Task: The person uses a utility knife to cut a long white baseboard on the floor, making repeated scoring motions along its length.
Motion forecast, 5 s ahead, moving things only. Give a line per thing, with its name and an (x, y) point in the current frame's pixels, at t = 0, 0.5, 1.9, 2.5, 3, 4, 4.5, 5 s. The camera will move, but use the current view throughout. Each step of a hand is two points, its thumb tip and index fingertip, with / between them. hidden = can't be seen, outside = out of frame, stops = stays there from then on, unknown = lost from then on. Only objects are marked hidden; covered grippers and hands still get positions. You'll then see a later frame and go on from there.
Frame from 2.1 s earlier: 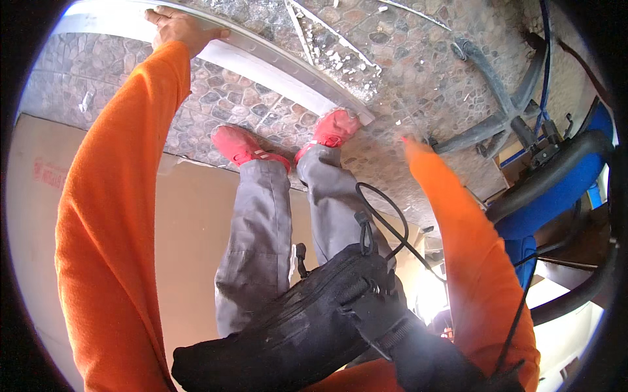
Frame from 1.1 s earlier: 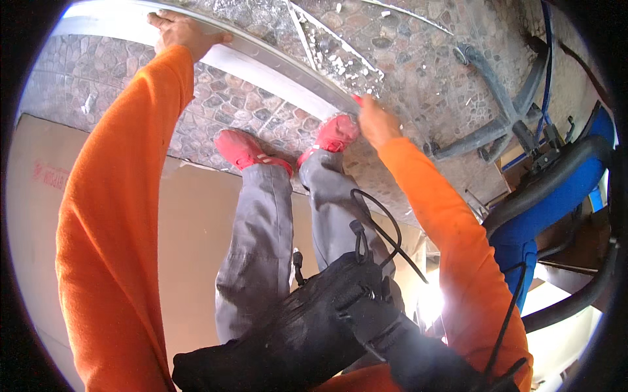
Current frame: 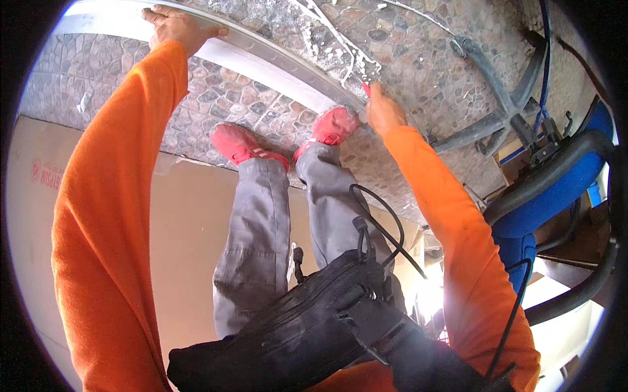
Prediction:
red utility knife: (366, 88) (384, 124) (383, 118) (362, 103) (379, 119) (393, 118) (388, 98) (316, 63)
long metal straightedge: (234, 37) (232, 38) (230, 37) (230, 36) (229, 36) (232, 36) (203, 21) (161, 9)
left hand: (222, 29)/(154, 7) (220, 31)/(156, 9) (218, 31)/(151, 9) (219, 31)/(153, 9) (219, 29)/(153, 9) (220, 31)/(154, 9) (220, 37)/(166, 6) (213, 39)/(176, 32)
right hand: (370, 100)/(372, 93) (396, 136)/(397, 130) (391, 127)/(394, 122) (374, 114)/(374, 107) (390, 132)/(390, 124) (393, 125)/(394, 120) (384, 106)/(389, 94) (311, 84)/(324, 61)

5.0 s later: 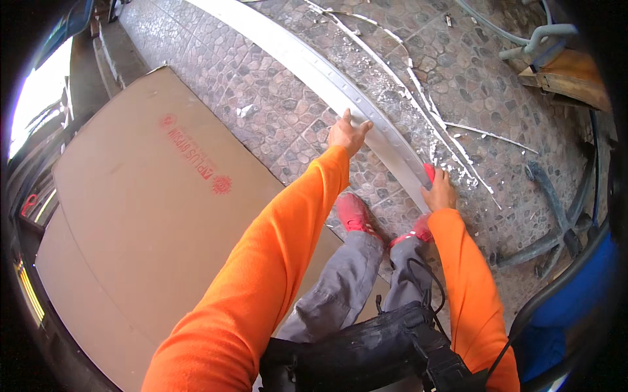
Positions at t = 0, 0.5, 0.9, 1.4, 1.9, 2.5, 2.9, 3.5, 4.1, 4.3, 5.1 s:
red utility knife: (430, 171) (461, 159) (410, 162) (423, 159) (410, 177) (378, 228) (332, 318) (329, 340) (426, 259) (448, 280) (186, 340)
long metal straightedge: (339, 83) (375, 100) (314, 22) stops
long white baseboard strip: (306, 73) (306, 73) (295, 69) (291, 53) (293, 61) (295, 113) (219, 112) (211, 121) (306, 89) (303, 13) (303, 13)
left hand: (371, 127)/(343, 107) (404, 80)/(394, 72) (376, 179)/(379, 165) (362, 274)/(360, 262) (354, 279)/(354, 268) (308, 202)/(336, 196) (298, 205)/(315, 218) (300, 228)/(309, 236) (349, 194)/(361, 200) (351, 258)/(344, 244) (205, 361)/(248, 352)
right hand: (422, 187)/(435, 172) (454, 171)/(468, 161) (420, 175)/(427, 161) (425, 172)/(431, 159) (412, 184)/(417, 173) (379, 234)/(384, 220) (338, 316)/(339, 303) (333, 338)/(328, 327) (429, 270)/(437, 253) (436, 288)/(445, 278) (207, 383)/(184, 346)

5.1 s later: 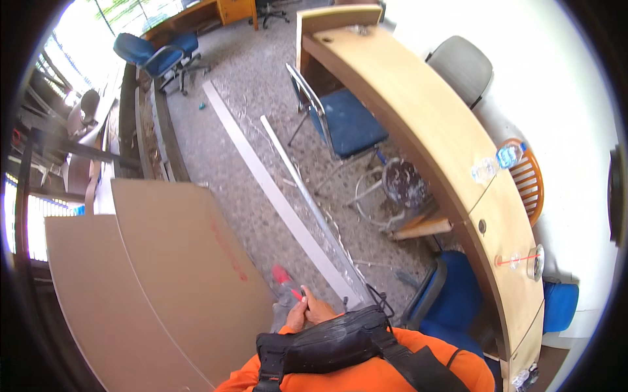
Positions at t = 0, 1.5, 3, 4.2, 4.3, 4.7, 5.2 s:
red utility knife: (296, 294) hidden (161, 90) hidden hidden hidden (337, 266)
left hand: (303, 300)/(312, 301) (143, 229)/(148, 237) (171, 88)/(170, 89) (212, 101)/(206, 101) (218, 110)/(213, 110) (280, 170)/(277, 166) (332, 272)/(331, 263)
right hand: (304, 308)/(305, 287) (243, 110)/(246, 113) (179, 110)/(188, 113) (168, 228)/(170, 233) (165, 230)/(166, 234) (216, 240)/(216, 247) (252, 273)/(252, 287)

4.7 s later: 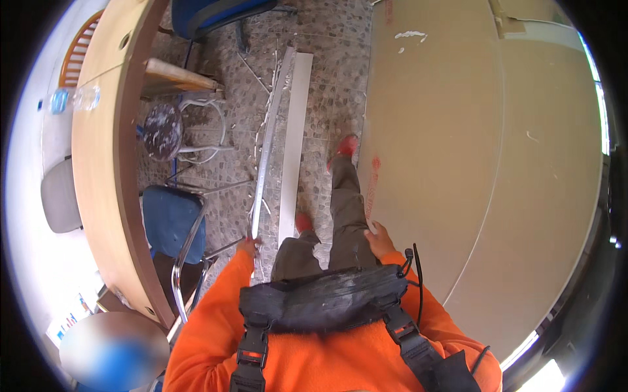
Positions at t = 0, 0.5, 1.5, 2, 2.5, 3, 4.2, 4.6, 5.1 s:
red utility knife: hidden (286, 108) (303, 64) (297, 67) (301, 68) (313, 76) (352, 94) (347, 87) (347, 72)
long white baseboard strip: (290, 171) (290, 171) (290, 171) (301, 104) (300, 105) (303, 106) (311, 194) stops
left hand: (263, 239)/(264, 245) (295, 107)/(289, 115) (297, 67)/(300, 62) (299, 67)/(296, 65) (305, 68)/(299, 69) (312, 77)/(311, 74) (344, 105)/(349, 107) (351, 146)/(351, 147) (363, 187)/(363, 188)
right hand: (371, 232)/(377, 223) (367, 174)/(379, 160) (344, 165)/(357, 162) (346, 163)/(357, 158) (352, 147)/(362, 144) (364, 109)/(372, 105) (360, 95)/(359, 91) (353, 90)/(355, 84) (348, 72)/(355, 71)

